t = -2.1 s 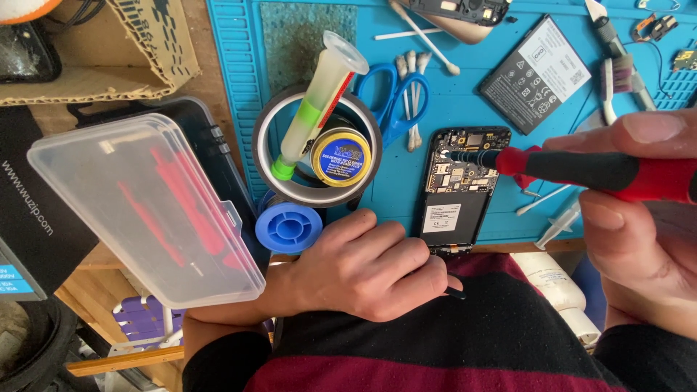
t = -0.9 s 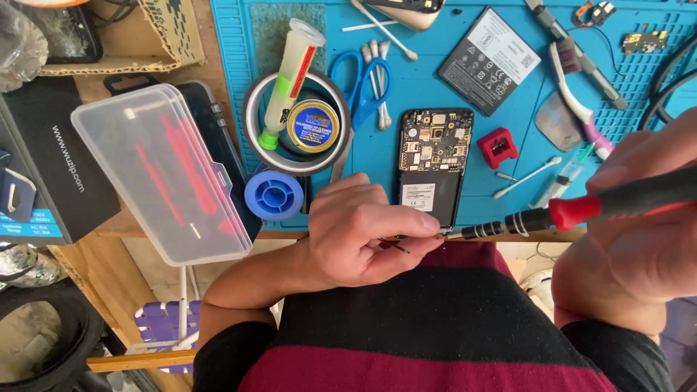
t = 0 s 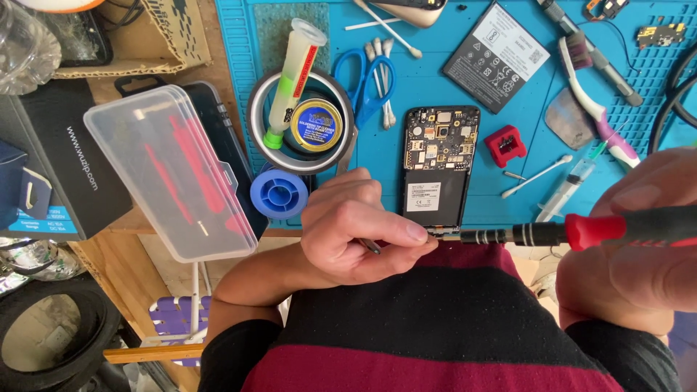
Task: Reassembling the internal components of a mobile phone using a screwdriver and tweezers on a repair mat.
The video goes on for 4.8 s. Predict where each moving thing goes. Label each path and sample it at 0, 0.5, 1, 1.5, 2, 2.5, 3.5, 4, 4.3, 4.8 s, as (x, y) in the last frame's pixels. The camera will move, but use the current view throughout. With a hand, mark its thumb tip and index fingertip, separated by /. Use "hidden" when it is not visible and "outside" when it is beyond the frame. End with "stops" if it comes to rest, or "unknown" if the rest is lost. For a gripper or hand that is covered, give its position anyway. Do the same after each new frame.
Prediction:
red and black precision screwdriver: (599, 230) (598, 235) (599, 238) (608, 210) (546, 69) (523, 67) (581, 102) (571, 177) (543, 201) (537, 202)
black curved tweezers: (369, 245) (370, 245) (376, 247) (362, 261) (370, 270) (453, 225) (400, 285) (421, 202) (419, 189) (421, 188)
left hand: (434, 244)/(415, 229) (435, 244)/(417, 229) (437, 240)/(420, 227) (429, 269)/(398, 243) (424, 246)/(387, 242) (472, 228)/(424, 216) (445, 283)/(415, 247) (491, 226)/(497, 173) (497, 209)/(488, 171) (492, 214)/(479, 196)
right hand: (598, 260)/(624, 261) (577, 280)/(616, 281) (583, 264)/(607, 243) (661, 180)/(632, 195) (580, 51)/(595, 33) (558, 33)/(566, 41) (648, 79)/(612, 86) (634, 189)/(610, 195) (594, 204)/(581, 195) (544, 225)/(551, 190)

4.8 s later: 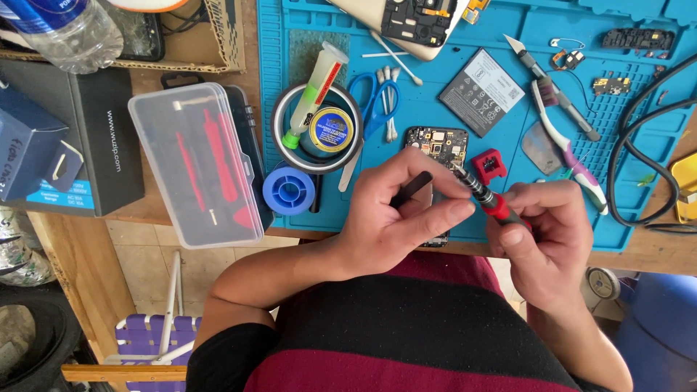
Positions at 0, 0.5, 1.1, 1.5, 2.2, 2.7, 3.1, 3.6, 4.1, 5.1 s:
red and black precision screwdriver: (504, 215) (497, 200) (488, 197) (486, 196) (485, 196) (483, 198) (483, 196) (500, 202) (536, 195) (519, 227)
black curved tweezers: (409, 189) (416, 247) (424, 228) (422, 228) (423, 227) (405, 212) (406, 205) (406, 209) (407, 209) (349, 202)
left hand: (465, 211)/(456, 198) (439, 247)/(393, 239) (434, 222)/(399, 222) (433, 220)/(399, 221) (433, 221)/(401, 220) (412, 202)/(388, 207) (414, 196)/(380, 210) (407, 190)/(377, 211) (405, 191)/(374, 214) (387, 209)/(381, 186)
right hand: (510, 233)/(516, 207) (489, 205)/(505, 191) (481, 201)/(499, 189) (479, 200)/(497, 191) (479, 198)/(494, 192) (476, 198)/(489, 194) (474, 197)/(491, 196) (492, 208)/(522, 204) (528, 203)/(562, 199) (518, 237)/(542, 222)

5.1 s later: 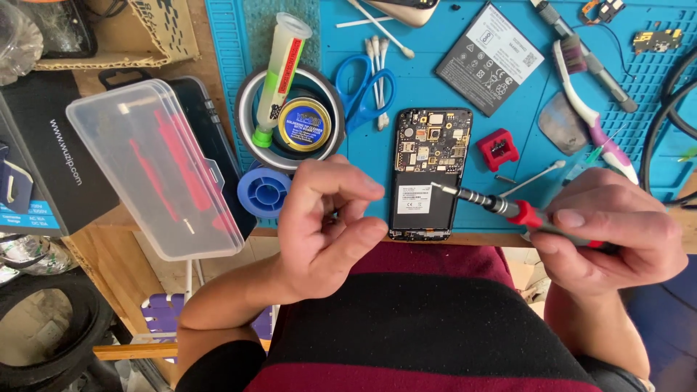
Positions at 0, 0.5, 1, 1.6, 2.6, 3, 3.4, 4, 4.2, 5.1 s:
red and black precision screwdriver: (539, 221) (531, 233) (578, 226) (539, 142) (514, 131) (519, 129) (521, 127) (518, 139) (500, 173) (476, 178)
black curved tweezers: (332, 218) (361, 205) (346, 204) (448, 246) (450, 241) (450, 241) (449, 240) (450, 241) (450, 242) (448, 260)
left hand: (378, 225)/(371, 194) (420, 222)/(417, 205) (397, 216)/(398, 198) (449, 244)/(444, 235) (452, 241)/(439, 230) (453, 241)/(438, 232) (452, 239)/(436, 233) (453, 240)/(437, 232) (454, 240)/(436, 232) (446, 240)/(425, 247)
right hand: (538, 233)/(567, 216) (530, 247)/(559, 228) (633, 212)/(627, 193) (613, 152)/(593, 103) (540, 142)/(546, 88) (548, 135)/(554, 85) (551, 143)/(556, 83) (523, 170)/(530, 103) (541, 214)/(514, 127) (578, 205)/(531, 131)

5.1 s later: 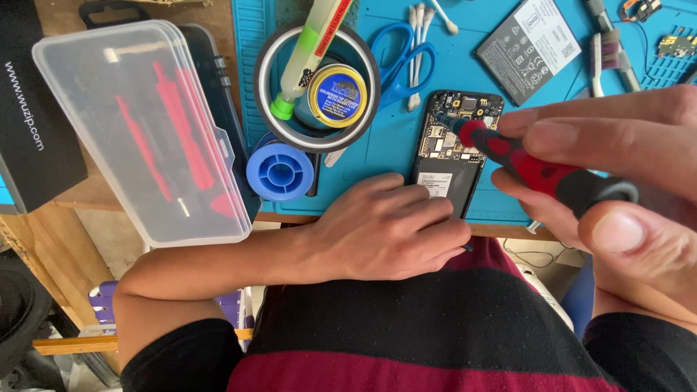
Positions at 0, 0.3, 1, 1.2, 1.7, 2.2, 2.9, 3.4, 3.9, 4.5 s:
red and black precision screwdriver: (521, 161) (517, 156) (577, 139) (617, 130) (650, 121) outside (617, 88) (597, 87) (595, 89) (581, 98)
black curved tweezers: (466, 247) (464, 247) (469, 244) (470, 245) (470, 257) (473, 244) (461, 228) stops
left hand: (463, 227)/(443, 234) (462, 231)/(445, 234) (473, 239)/(452, 234) (473, 238)/(456, 236) (480, 251)/(475, 248) (477, 245)/(465, 239) (466, 231)/(450, 220) (471, 227)/(453, 220) stops
right hand: (650, 193)/(582, 114) (644, 176)/(587, 107) (587, 166)/(638, 96) (598, 147)/outside (636, 137)/outside (681, 156)/outside (614, 108)/outside (598, 113)/outside (592, 114)/outside (581, 113)/(578, 110)

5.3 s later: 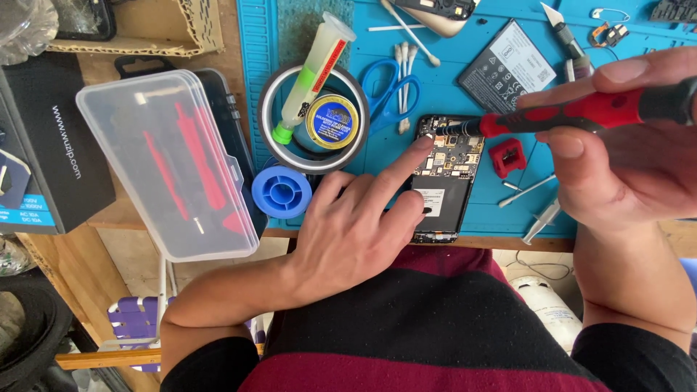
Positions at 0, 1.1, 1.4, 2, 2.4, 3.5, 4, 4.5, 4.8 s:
red and black precision screwdriver: (553, 115) (556, 128) (523, 174) (482, 196) (503, 191) (562, 257) (509, 221) (521, 219) (538, 236)
black curved tweezers: hidden hidden hidden (399, 310) (439, 313) (585, 322) (677, 147) (649, 134) (657, 131)
left hand: (405, 192)/(398, 215) (404, 192)/(400, 208) (402, 192)/(401, 208) (414, 297)/(424, 273) (515, 223)/(497, 225) (560, 275)/(545, 255) (505, 234)/(503, 243) (530, 254)/(515, 245) (538, 249)/(536, 252)
right hand: (568, 128)/(585, 107) (562, 139)/(556, 139) (580, 221)/(555, 157) (508, 219)/(491, 206) (494, 229)/(501, 183) (685, 344)/(658, 321) outside (692, 176)/outside (690, 172)/outside

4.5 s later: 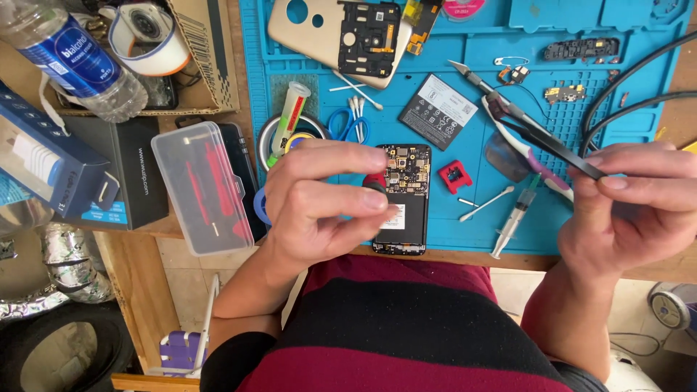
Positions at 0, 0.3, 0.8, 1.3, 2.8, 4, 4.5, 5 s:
black curved tweezers: (544, 143) (544, 139) (537, 134) (535, 134) (530, 140) stops
left hand: (394, 212)/(366, 197) (380, 199)/(376, 200) (401, 224)/(374, 202) (384, 199)/(348, 194) (379, 204)/(356, 206) (379, 198)/(375, 195) (372, 198)/(361, 192) (373, 195)/(358, 190)
right hand: (585, 173)/(618, 189) (577, 169)/(612, 182) (572, 167)/(604, 181) (568, 166)/(602, 181) (563, 167)/(596, 183) (560, 170)/(592, 183) (560, 172)/(588, 183) (562, 173)/(587, 190)

